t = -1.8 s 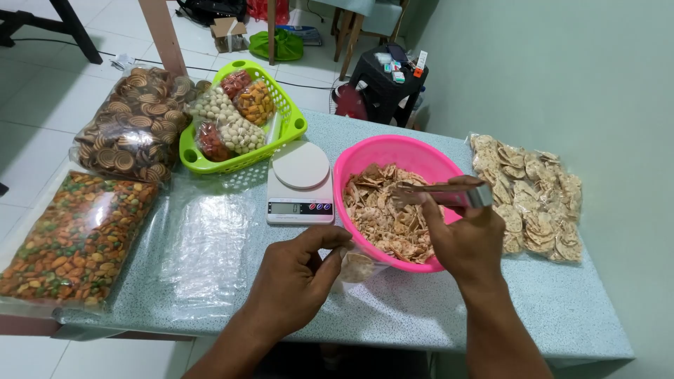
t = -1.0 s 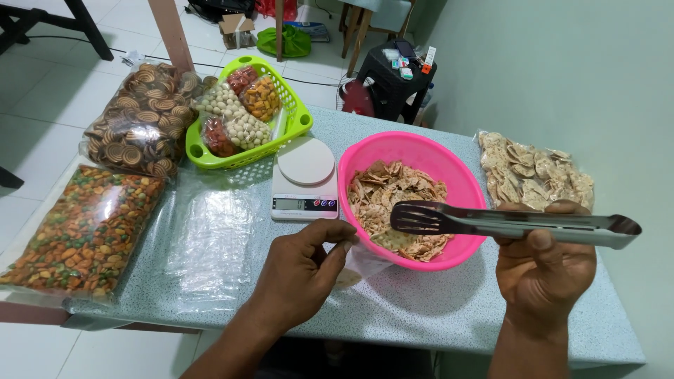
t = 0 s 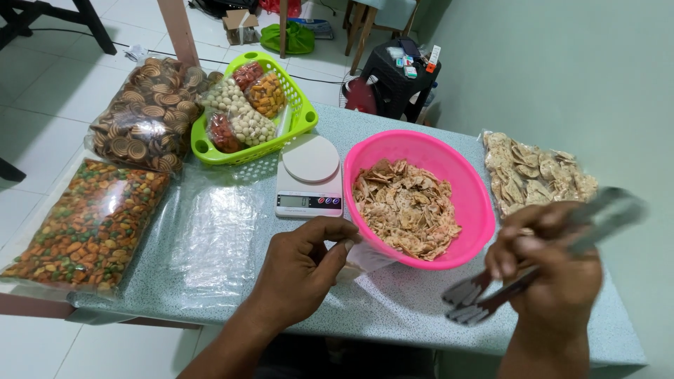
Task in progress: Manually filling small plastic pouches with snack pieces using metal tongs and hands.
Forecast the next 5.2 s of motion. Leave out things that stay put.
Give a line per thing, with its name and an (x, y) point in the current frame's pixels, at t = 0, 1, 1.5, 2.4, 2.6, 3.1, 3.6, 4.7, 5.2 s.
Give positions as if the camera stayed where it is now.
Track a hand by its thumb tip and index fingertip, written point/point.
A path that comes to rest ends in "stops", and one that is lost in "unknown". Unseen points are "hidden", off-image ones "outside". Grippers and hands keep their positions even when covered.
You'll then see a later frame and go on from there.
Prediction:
metal tongs: (542, 258) (495, 275) (494, 274) (544, 284) (495, 270) (509, 286) (481, 207) (428, 174) (560, 203)
small clear plastic pouch of chips: (358, 261) (394, 279) (394, 287) (380, 278) (388, 275) (383, 271) (367, 269) (362, 266) (360, 265)
left hand: (345, 247)/(356, 233) (387, 306)/(384, 281) (377, 295)/(389, 282) (359, 282)/(363, 263) (362, 283)/(365, 262) (363, 280)/(364, 257) (344, 282)/(351, 259) (347, 279)/(351, 259) (349, 276)/(352, 258)
right hand: (522, 244)/(542, 225) (448, 271)/(475, 261) (450, 277)/(475, 265) (486, 280)/(508, 277) (449, 277)/(461, 267) (451, 303)/(463, 287) (484, 187)/(474, 186) (400, 185)/(413, 162) (570, 188)/(575, 185)

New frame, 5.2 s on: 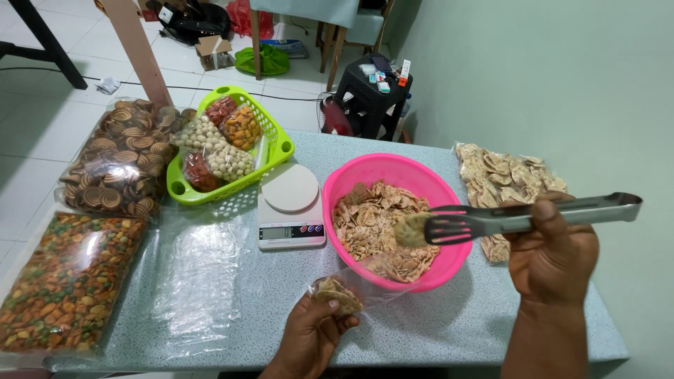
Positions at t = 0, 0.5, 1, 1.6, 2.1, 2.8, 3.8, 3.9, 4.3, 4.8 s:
metal tongs: (530, 217) (503, 237) (452, 246) (439, 244) (427, 241) (467, 242) (428, 277) (414, 281) (422, 280) (454, 229)
small clear plastic pouch of chips: (350, 290) (349, 290) (351, 288) (348, 290) (350, 292) (353, 295) (372, 292) (361, 313) (364, 308) (351, 292)
round tan chip: (412, 231) (391, 270) (354, 292) (347, 294) (343, 297) hidden hidden hidden hidden hidden
left hand: (339, 302)/(341, 283) (340, 302)/(343, 281) (344, 308)/(345, 283) (343, 316)/(348, 278) (341, 323)/(349, 278) (332, 293)/(352, 282) (330, 288)/(362, 286) (338, 289)/(367, 278) (331, 288)/(364, 292) (324, 284)/(347, 283)
right hand: (537, 203)/(541, 200) (502, 223)/(511, 214) (438, 240)/(452, 225) (422, 239)/(435, 225) (410, 239)/(421, 226) (463, 228)/(461, 222) (396, 299)/(403, 299) (389, 305)/(399, 291) (394, 306)/(406, 296) (438, 208)/(434, 209)

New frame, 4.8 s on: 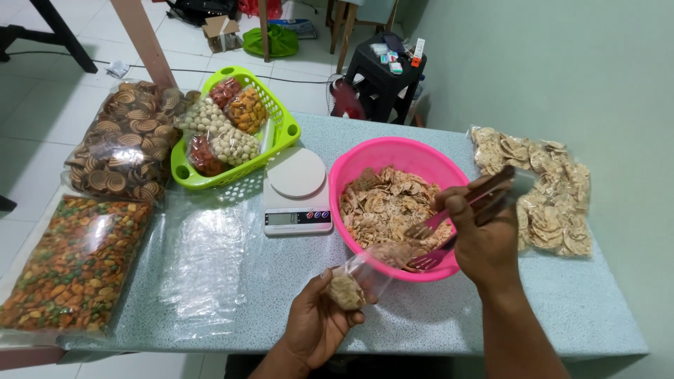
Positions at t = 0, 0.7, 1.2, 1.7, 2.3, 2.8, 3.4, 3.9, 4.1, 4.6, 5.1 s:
metal tongs: (469, 218) (486, 184) (401, 141) (445, 155) (450, 184) (559, 181) (540, 165) (492, 181) (494, 182) (531, 201) (537, 259)
small clear plastic pouch of chips: (358, 280) (343, 283) (339, 282) (349, 278) (347, 279) (353, 277) (354, 279) (355, 279) (355, 280) (355, 280) (348, 276)
large oval tan chip: hidden hidden hidden hidden (411, 246) (422, 220) (421, 244) (397, 253) (393, 254) (343, 342) hidden
left hand: (330, 271)/(354, 270) (318, 272)/(345, 272) (315, 275)/(338, 270) (320, 274)/(335, 269) (318, 277)/(332, 271) (327, 277)/(342, 267) (330, 274)/(339, 270) (333, 276)/(343, 267) (333, 275)/(347, 264) (333, 274)/(350, 269) (321, 270)/(338, 262)
right hand: (452, 196)/(447, 196) (442, 198)/(461, 171) (363, 154)/(391, 153) (411, 159)/(425, 157) (414, 205)/(424, 200) (531, 175)/(550, 162) (533, 162)/(531, 147) (479, 182)/(484, 162) (481, 183)/(482, 163) (529, 195)/(523, 182) (546, 260)/(541, 246)

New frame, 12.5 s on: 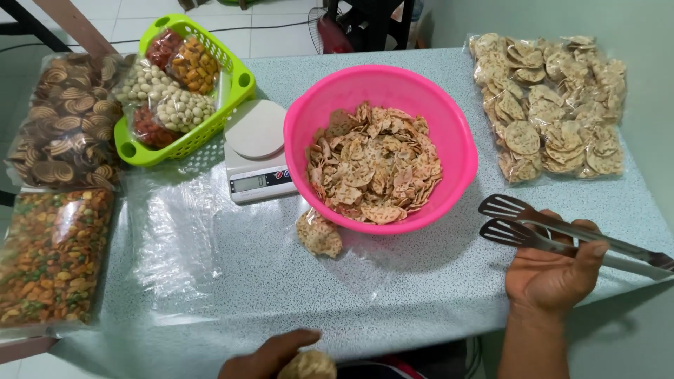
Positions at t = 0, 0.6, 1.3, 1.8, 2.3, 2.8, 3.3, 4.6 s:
metal tongs: (574, 238) (569, 243) (562, 240) (558, 240) (576, 251) (403, 218) (422, 190) (469, 203)
small clear plastic pouch of chips: (335, 244) (335, 244) (322, 247) (313, 264) (309, 253) (306, 261) (307, 259) (316, 252)
left hand: outside/(317, 332) (301, 213)/(290, 229) (323, 251)/(311, 225) (286, 238)/(302, 238) (288, 239)/(295, 231) (291, 248)/(298, 236) (290, 244)/(300, 238) (290, 243)/(302, 228)
right hand: (599, 242)/(577, 229) (587, 245)/(565, 223) (577, 238)/(557, 219) (579, 240)/(556, 224) (573, 222)/(574, 225) (373, 250)/(377, 240) (387, 224)/(397, 224) (406, 239)/(422, 226)

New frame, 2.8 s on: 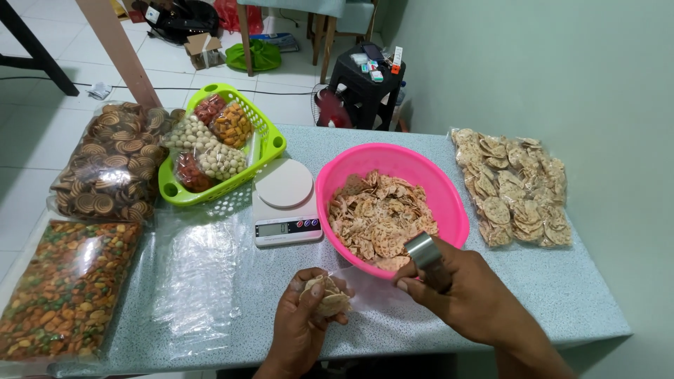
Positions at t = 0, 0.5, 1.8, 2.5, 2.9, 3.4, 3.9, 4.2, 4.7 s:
metal tongs: (427, 261) (440, 240) (482, 250) (459, 248) (507, 255) (459, 215) (472, 171) (416, 140) (462, 145)
small clear plastic pouch of chips: (342, 295) (341, 294) (342, 290) (346, 290) (344, 279) (333, 285) (338, 281) (337, 281) (336, 276)
dark brown chip: (353, 184) (353, 184) (353, 184) (353, 184) (353, 184) (353, 184) (353, 184) (353, 184) (397, 180)
left hand: (320, 286)/(323, 276) (317, 283)/(323, 278) (318, 281)/(325, 269) (323, 287)/(327, 274) (318, 272)/(326, 263) (302, 262)/(324, 271) (308, 270)/(321, 267) stops
right hand: (402, 287)/(404, 278) (411, 266)/(419, 267) (434, 276)/(446, 266) (419, 275)/(421, 264) (444, 291)/(465, 270) (428, 227)/(422, 218) (432, 182)/(444, 175) (387, 148)/(404, 152) (427, 147)/(438, 149)

